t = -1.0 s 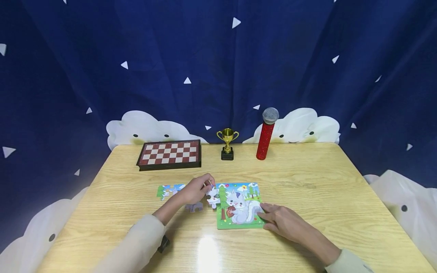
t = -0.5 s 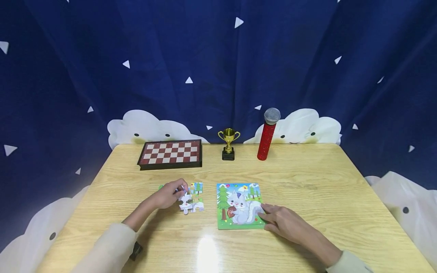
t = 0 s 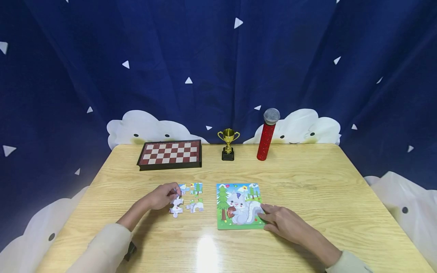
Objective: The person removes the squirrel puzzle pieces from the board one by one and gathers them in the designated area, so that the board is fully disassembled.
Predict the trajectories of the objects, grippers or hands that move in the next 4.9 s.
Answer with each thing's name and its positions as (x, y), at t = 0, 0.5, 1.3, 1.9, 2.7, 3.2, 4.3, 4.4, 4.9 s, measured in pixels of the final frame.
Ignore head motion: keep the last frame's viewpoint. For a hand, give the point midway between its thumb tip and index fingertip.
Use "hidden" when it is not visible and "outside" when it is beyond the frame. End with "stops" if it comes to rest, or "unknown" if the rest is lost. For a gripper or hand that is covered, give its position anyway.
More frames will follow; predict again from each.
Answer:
tree and squirrel paw puzzle piece: (226, 204) (226, 204) (226, 204) (226, 204) (227, 203) (227, 203) (211, 199) (206, 199) (176, 197)
left hand: (181, 195) (181, 197) (203, 193) (226, 196) (232, 198) (233, 199) (216, 191) (211, 190) (181, 189)
right hand: (263, 220) (263, 220) (263, 221) (251, 220) (238, 224) stops

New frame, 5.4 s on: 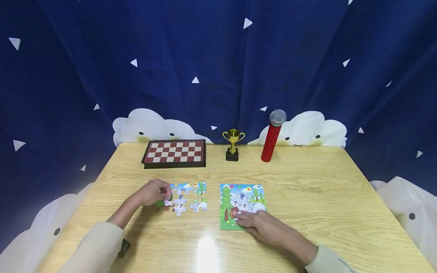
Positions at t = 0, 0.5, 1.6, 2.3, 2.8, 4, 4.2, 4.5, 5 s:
squirrel tail and grass corner puzzle piece: hidden hidden hidden (258, 218) (258, 218) (259, 217) (255, 216) (242, 216) (222, 213)
left hand: (171, 197) (171, 200) (221, 193) (248, 204) (256, 209) (260, 207) (260, 207) (250, 201) (222, 202)
right hand: (241, 225) (241, 226) (255, 222) (267, 218) (268, 218) unknown

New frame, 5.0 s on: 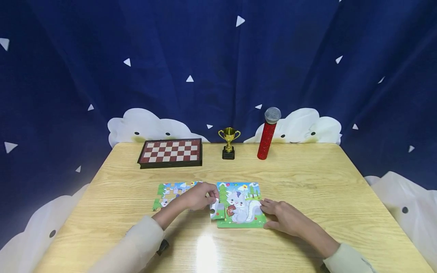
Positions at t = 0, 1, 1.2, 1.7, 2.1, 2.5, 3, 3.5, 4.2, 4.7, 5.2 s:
squirrel tail and grass corner puzzle piece: (217, 211) (197, 221) stops
squirrel body puzzle piece: (240, 216) (240, 216) (240, 216) (240, 216) (240, 216) (240, 216) (241, 216) (241, 215) (233, 211) (206, 210) (182, 216)
left hand: (218, 200) (199, 211) (201, 209) (218, 205) (235, 207) (241, 209) (240, 210) (240, 209) (232, 204) (205, 202) (183, 208)

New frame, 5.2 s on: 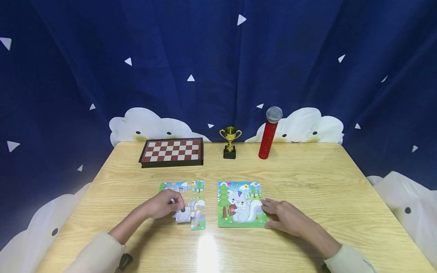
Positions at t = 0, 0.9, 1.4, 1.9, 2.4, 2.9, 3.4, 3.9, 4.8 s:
squirrel body puzzle piece: (183, 215) (177, 223) stops
acorn and grass corner puzzle piece: (228, 215) (228, 215) (228, 215) (228, 215) (229, 214) (229, 214) (228, 214) (208, 211) hidden
left hand: (184, 207) (181, 212) (210, 202) (228, 207) (231, 213) (232, 209) (231, 205) (211, 199) unknown

